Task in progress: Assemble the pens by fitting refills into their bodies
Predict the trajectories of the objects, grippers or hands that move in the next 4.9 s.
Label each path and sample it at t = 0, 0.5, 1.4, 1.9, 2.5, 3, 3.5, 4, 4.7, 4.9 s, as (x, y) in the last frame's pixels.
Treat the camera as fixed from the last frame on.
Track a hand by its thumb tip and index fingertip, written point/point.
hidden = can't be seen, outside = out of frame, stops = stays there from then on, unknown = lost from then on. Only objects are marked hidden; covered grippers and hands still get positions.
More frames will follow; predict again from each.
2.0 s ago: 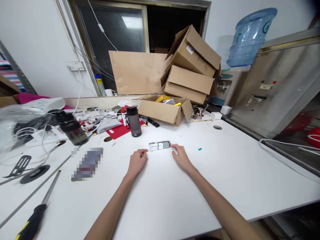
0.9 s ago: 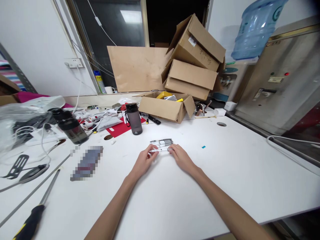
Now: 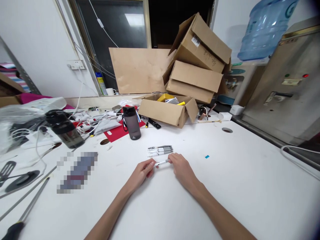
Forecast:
right hand: (174, 160)/(168, 165) (173, 159)/(167, 164) (176, 161)/(167, 163) (176, 160)/(168, 163) (175, 159)/(167, 162) (174, 159)/(167, 163) (173, 157)/(166, 161) (171, 157)/(165, 162) (168, 159)/(166, 163) (168, 163)/(166, 160)

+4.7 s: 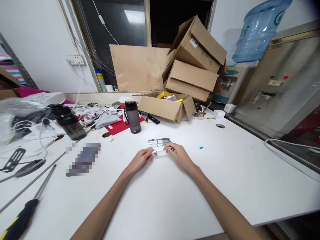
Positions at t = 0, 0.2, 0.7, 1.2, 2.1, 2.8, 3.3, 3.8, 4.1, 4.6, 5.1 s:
white pen with grey grip: (158, 151) (158, 150) (159, 152) (159, 151) (158, 149) (155, 148) (155, 147) (157, 149) (150, 145) (154, 149) (153, 148)
thin black pen refill: hidden hidden hidden hidden hidden (165, 145) (164, 144) (166, 147) (175, 137) (171, 136) (172, 135)
grey pen grip tip: hidden hidden hidden hidden (169, 146) (172, 141) (176, 140) (180, 143) (182, 145) (182, 144) (181, 143)
left hand: (154, 148)/(156, 156) (154, 148)/(155, 157) (155, 150)/(151, 160) (154, 149)/(151, 160) (153, 147)/(156, 155) (151, 146)/(154, 156) (151, 146)/(154, 155) (152, 147)/(155, 157) (145, 143)/(149, 152) (149, 147)/(152, 156) (149, 146)/(152, 155)
right hand: (166, 148)/(165, 151) (166, 151)/(164, 149) (167, 149)/(165, 151) (167, 150)/(165, 148) (166, 149)/(164, 147) (170, 143)/(170, 138) (178, 137)/(177, 138) (169, 144)/(171, 153) (181, 135)/(181, 143) (177, 137)/(176, 137) (178, 136)/(178, 137)

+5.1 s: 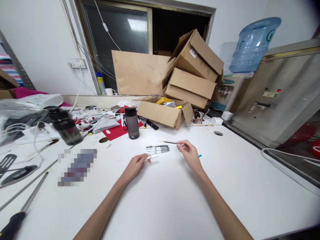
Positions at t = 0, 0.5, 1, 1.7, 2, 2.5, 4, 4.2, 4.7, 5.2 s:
thin black pen refill: (171, 143) (173, 143) (175, 143) (171, 145) (168, 146) (173, 147) (163, 156) (162, 153) stops
grey pen grip tip: (181, 151) (180, 150) (182, 153) (182, 153) (183, 153) (183, 153) (170, 159) (175, 149) (174, 149) (171, 152)
right hand: (178, 144)/(177, 145) (180, 142)/(179, 149) (184, 140)/(181, 151) (177, 146)/(177, 146) (177, 147)/(177, 146) (181, 142)/(181, 153) (173, 147)/(167, 157) (175, 148)/(173, 148) (175, 149)/(173, 147) (171, 152)/(169, 151)

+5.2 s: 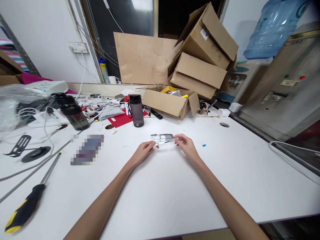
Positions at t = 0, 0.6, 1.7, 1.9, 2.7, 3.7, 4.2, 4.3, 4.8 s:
white pen with grey grip: (160, 143) (163, 147) (165, 146) (165, 147) (164, 146) (156, 148) (171, 140) (179, 140) (184, 142)
grey pen grip tip: (175, 139) (173, 144) (172, 145) (172, 146) (171, 146) (149, 159) (164, 146) (172, 147) (178, 147)
left hand: (155, 141)/(159, 149) (158, 145)/(160, 149) (159, 145)/(159, 150) (160, 146)/(159, 150) (159, 144)/(159, 149) (161, 142)/(162, 147) (159, 142)/(158, 155) (157, 140)/(153, 153) (156, 145)/(153, 154)
right hand: (176, 140)/(174, 138) (171, 141)/(169, 143) (174, 142)/(172, 143) (175, 142)/(172, 144) (172, 144)/(169, 142) (167, 144)/(163, 142) (183, 131)/(180, 134) (188, 129)/(186, 132) (196, 129)/(196, 135)

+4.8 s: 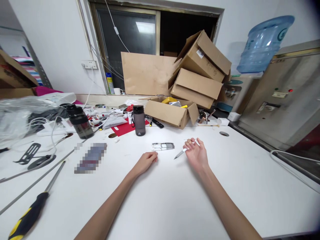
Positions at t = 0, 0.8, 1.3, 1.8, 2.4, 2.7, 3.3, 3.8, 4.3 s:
white pen with grey grip: (185, 150) (187, 148) (187, 147) (187, 148) (188, 147) (188, 147) (189, 145) (166, 158) (167, 148)
grey pen grip tip: (178, 155) (180, 153) (180, 152) (180, 153) (181, 153) (181, 152) (182, 152) (178, 149) (175, 147)
left hand: (158, 153)/(155, 162) (158, 154)/(156, 163) (158, 154)/(155, 163) (158, 154)/(155, 163) (158, 154)/(155, 163) (158, 154)/(155, 163) (158, 153)/(158, 162) (166, 156)/(166, 157) (158, 147)/(156, 150)
right hand: (195, 137)/(196, 143) (199, 136)/(198, 143) (200, 136)/(200, 143) (199, 137)/(200, 143) (199, 137)/(200, 143) (201, 136)/(201, 143) (198, 137)/(198, 139) (168, 160)/(167, 157) (178, 147)/(176, 149)

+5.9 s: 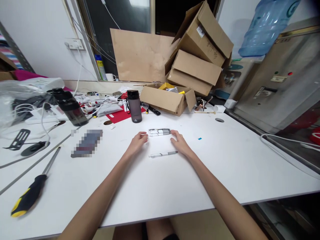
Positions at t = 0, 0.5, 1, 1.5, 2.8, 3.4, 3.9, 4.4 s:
white pen with grey grip: (159, 135) (163, 135) (163, 134) (162, 136) (162, 142) (161, 140) (162, 141) (161, 138)
left hand: (148, 136)/(147, 134) (154, 136)/(153, 133) (157, 136)/(159, 134) (156, 140)/(159, 142) (156, 138)/(153, 146) (156, 138)/(153, 146) (156, 138)/(154, 147) (156, 137)/(158, 145)
right hand: (172, 139)/(170, 131) (171, 137)/(171, 133) (169, 136)/(168, 141) (171, 138)/(169, 144) (166, 139)/(165, 144) (168, 139)/(166, 139) (167, 140)/(165, 141) (168, 138)/(168, 134)

